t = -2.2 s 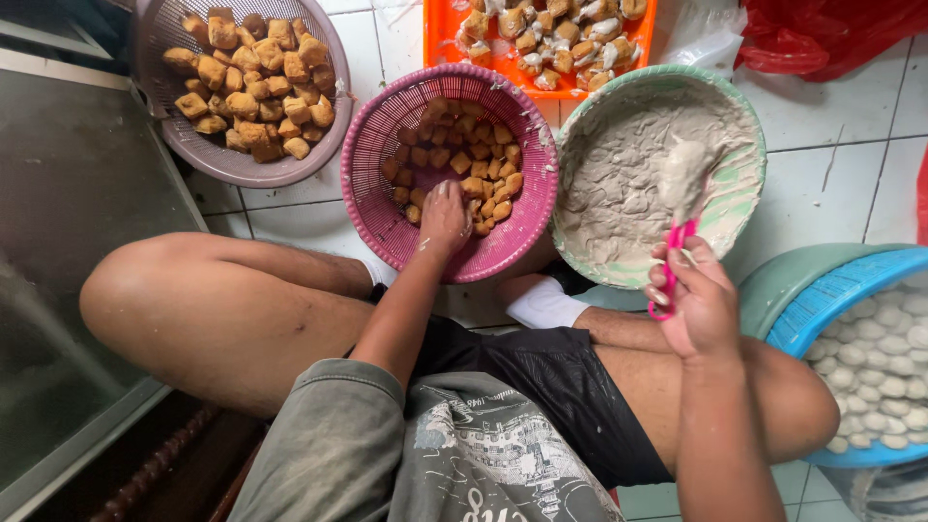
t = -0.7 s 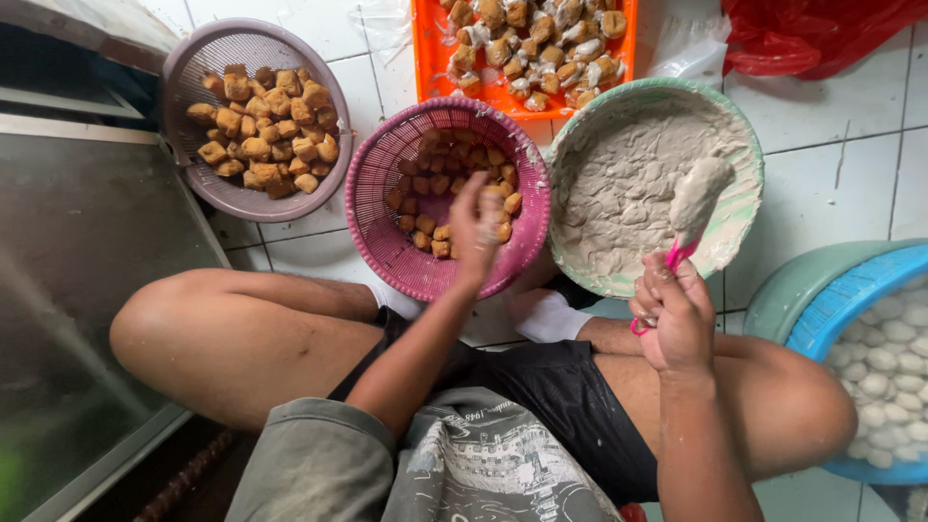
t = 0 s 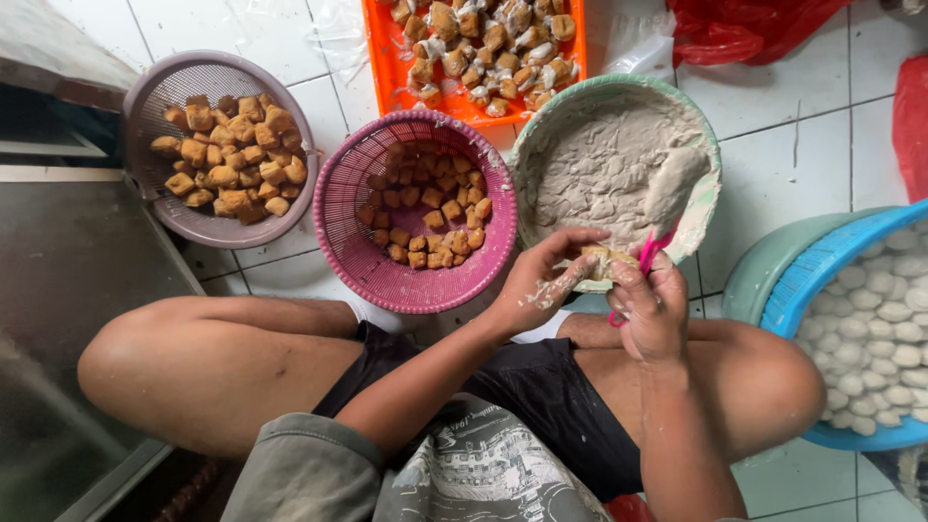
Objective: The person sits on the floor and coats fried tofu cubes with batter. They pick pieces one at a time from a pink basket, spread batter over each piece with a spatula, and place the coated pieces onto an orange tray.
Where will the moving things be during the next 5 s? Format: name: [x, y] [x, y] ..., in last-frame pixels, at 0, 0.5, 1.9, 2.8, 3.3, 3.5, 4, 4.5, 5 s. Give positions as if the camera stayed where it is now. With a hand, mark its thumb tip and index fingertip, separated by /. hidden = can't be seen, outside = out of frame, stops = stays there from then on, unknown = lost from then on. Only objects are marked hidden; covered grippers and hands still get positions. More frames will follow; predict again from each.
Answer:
pink spatula: [655, 236] [626, 242] [689, 226] [683, 229] [666, 225] [637, 223] [631, 226] [615, 226] [617, 224]
fried tofu cube: [605, 261] [575, 198] [508, 178] hidden hidden hidden hidden hidden hidden
fried tofu cube: hidden hidden hidden hidden [440, 201] [559, 235] [581, 259] [576, 208] [576, 208]
left hand: [593, 261]/[605, 236] [568, 209]/[570, 198] [518, 187]/[508, 162] [416, 221]/[417, 208] [433, 196]/[433, 184] [552, 227]/[549, 222] [573, 244]/[575, 258] [582, 218]/[577, 208] [570, 229]/[572, 166]
right hand: [624, 264]/[632, 258] [640, 255]/[597, 264] [670, 242]/[661, 223] [688, 238]/[655, 238] [648, 243]/[633, 247] [586, 260]/[601, 245] [597, 260]/[601, 255] [613, 253]/[585, 242] [626, 246]/[637, 226]

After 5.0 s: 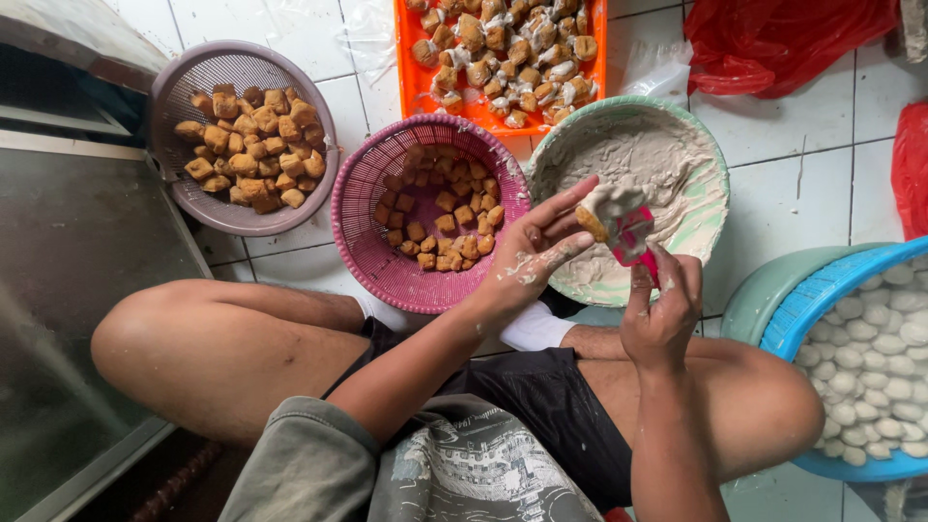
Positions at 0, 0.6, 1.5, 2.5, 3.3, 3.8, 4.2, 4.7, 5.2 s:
pink spatula: [631, 239] [653, 228] [576, 261] [608, 245] [619, 245] [622, 236] [634, 240] [609, 238] [627, 238]
fried tofu cube: [593, 220] [533, 194] hidden hidden hidden hidden hidden hidden hidden
fried tofu cube: hidden hidden hidden [485, 222] [572, 267] [568, 275] [570, 225] stops
left hand: [587, 240]/[592, 180] [542, 219]/[540, 198] [442, 223]/[432, 204] [496, 230]/[487, 197] [564, 273]/[560, 271] [547, 259]/[561, 256] [558, 230]/[566, 233] [557, 231]/[572, 217] [521, 206]/[576, 205]
right hand: [638, 261]/[650, 243] [661, 258]/[669, 246] [592, 282]/[593, 277] [597, 266]/[587, 270] [571, 285]/[591, 266] [591, 279]/[598, 260] [602, 266]/[598, 261] [616, 262]/[615, 245] [633, 265]/[649, 244]

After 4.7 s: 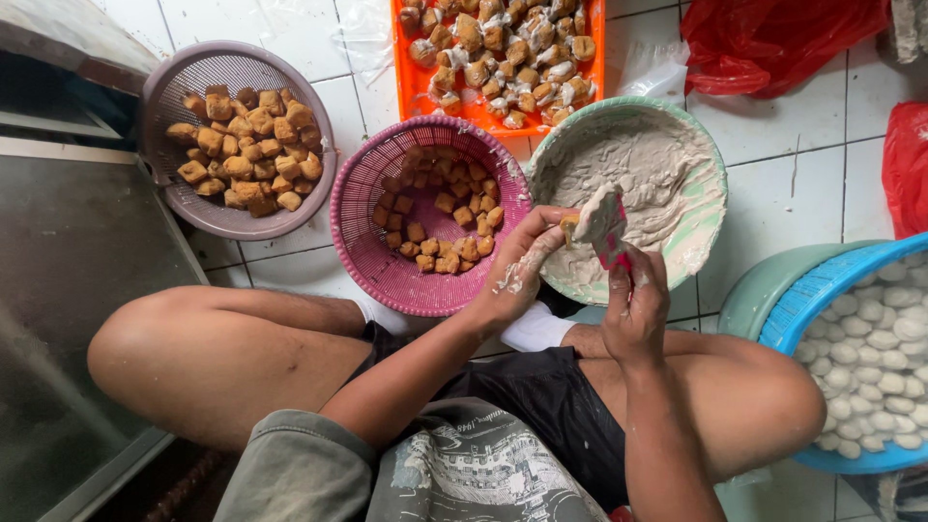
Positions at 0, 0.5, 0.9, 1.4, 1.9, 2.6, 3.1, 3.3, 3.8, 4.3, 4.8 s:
pink spatula: [610, 239] [629, 239] [623, 247] [623, 226] [702, 238] [559, 267] [610, 214] [638, 198] [676, 188] [624, 191] [611, 202]
fried tofu cube: [576, 225] [578, 222] [580, 228] [511, 176] hidden hidden hidden hidden hidden hidden hidden
fried tofu cube: hidden hidden hidden hidden hidden hidden hidden hidden [591, 214] [589, 186] [541, 165]
left hand: [560, 233]/[574, 218] [525, 208]/[579, 207] [572, 250]/[567, 204] [522, 199]/[519, 177] [440, 142]/[409, 117] [439, 261]/[429, 237] [467, 205]/[462, 197] [568, 238]/[569, 209] [587, 211]/[586, 206] [609, 208]/[591, 130] [558, 203]/[537, 110]
right hand: [619, 263]/[616, 246] [635, 266]/[651, 245] [632, 269]/[647, 251] [634, 255]/[644, 239] [683, 261]/[671, 243] [567, 283]/[568, 280] [600, 235]/[599, 238] [601, 242]/[614, 231] [640, 222]/[633, 229] [621, 225]/[608, 223] [634, 230]/[649, 205]

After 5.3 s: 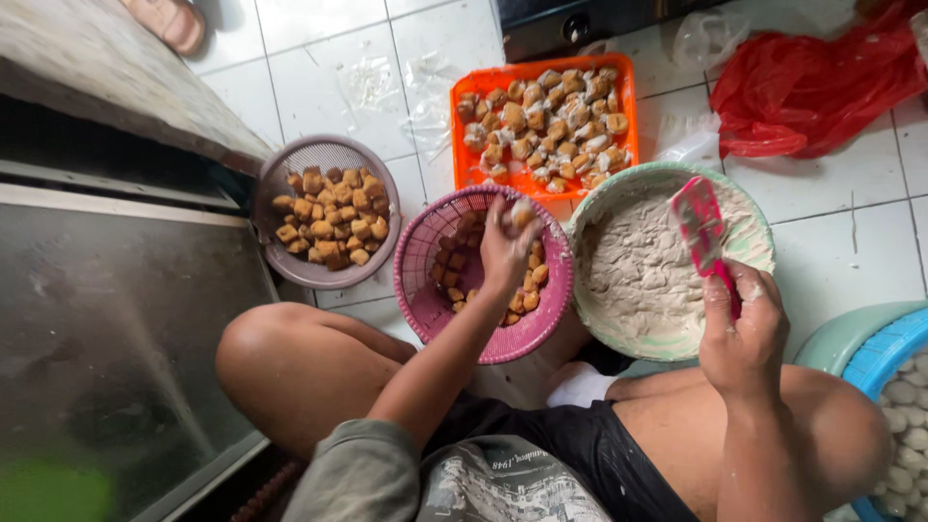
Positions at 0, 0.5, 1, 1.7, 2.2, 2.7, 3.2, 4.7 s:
pink spatula: [706, 246] [638, 322] [639, 355] [691, 310] [812, 269] [799, 258] [775, 239] [755, 246]
fried tofu cube: hidden hidden hidden hidden hidden [672, 279] [737, 291] [625, 194]
left hand: [542, 214]/[498, 188] [490, 308]/[467, 268] [465, 316]/[468, 306] [481, 316]/[470, 305] [518, 274]/[508, 266] [677, 280]/[669, 267] [717, 284]/[726, 289] [637, 220]/[631, 182]
right hand: [714, 274]/[718, 263] [657, 351]/[660, 346] [657, 372]/[657, 369] [690, 338]/[683, 326] [819, 304]/[799, 295] [769, 289]/[775, 291] [742, 291]/[736, 288] [793, 279]/[808, 258]

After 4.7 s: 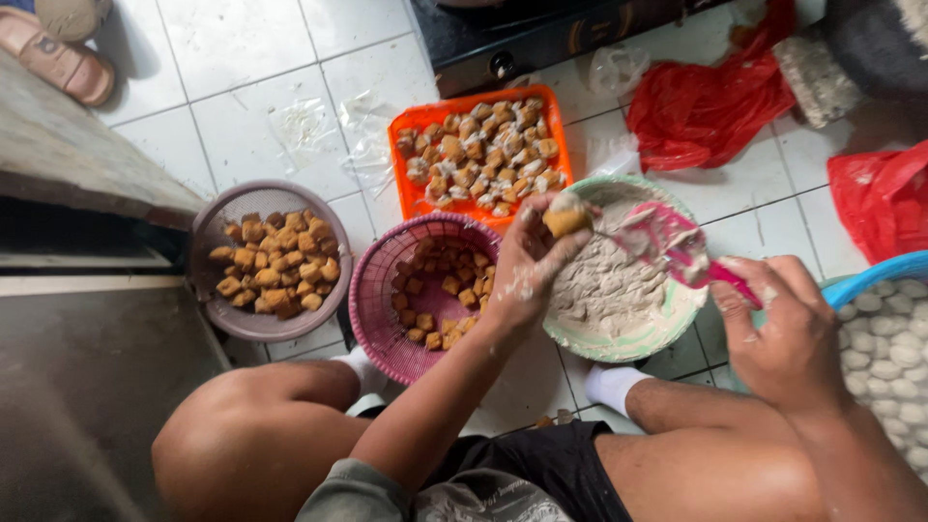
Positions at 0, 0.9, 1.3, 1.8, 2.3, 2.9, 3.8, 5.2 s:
pink spatula: [684, 257] [635, 292] [588, 341] [678, 299] [721, 263] [704, 236] [696, 233] [673, 244]
fried tofu cube: hidden hidden hidden hidden [570, 241] [644, 281] [633, 284] [609, 233]
left hand: [581, 243]/[571, 208] [449, 301]/[438, 287] [441, 343]/[435, 323] [481, 326]/[475, 318] [572, 261]/[558, 248] [654, 308]/[633, 278] [630, 292]/[632, 278] [604, 281]/[584, 185]
right hand: [720, 283]/[729, 263] [681, 317]/[667, 307] [602, 354]/[609, 354] [694, 322]/[687, 328] [699, 303]/[700, 305] [660, 293]/[673, 279] [661, 294]/[668, 277] [704, 273]/[708, 245]

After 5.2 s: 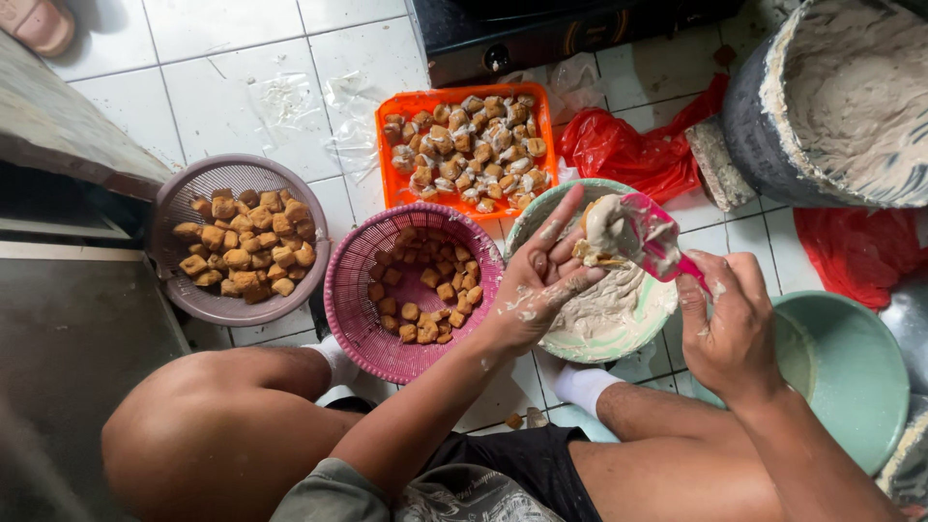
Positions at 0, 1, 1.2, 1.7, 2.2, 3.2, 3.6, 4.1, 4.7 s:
pink spatula: [655, 249] [646, 252] [661, 257] [593, 325] [596, 318] [743, 291] [742, 283] [764, 281] [770, 273]
fried tofu cube: [597, 235] [455, 205] hidden hidden hidden hidden hidden hidden hidden
left hand: [591, 281]/[576, 186] [473, 199]/[452, 201] [438, 162]/[398, 147] [443, 335]/[426, 313] [423, 322]/[416, 309] [440, 304]/[431, 317] [445, 319]/[433, 319] [441, 306]/[425, 269] [435, 286]/[430, 265]
right hand: [683, 280]/[688, 253] [673, 282]/[678, 264] [678, 284]/[659, 283] [607, 330]/[610, 333] [608, 335]/[600, 339] [726, 314]/[713, 316] [730, 303]/[716, 306] [750, 302]/[738, 301] [757, 291]/[739, 299]

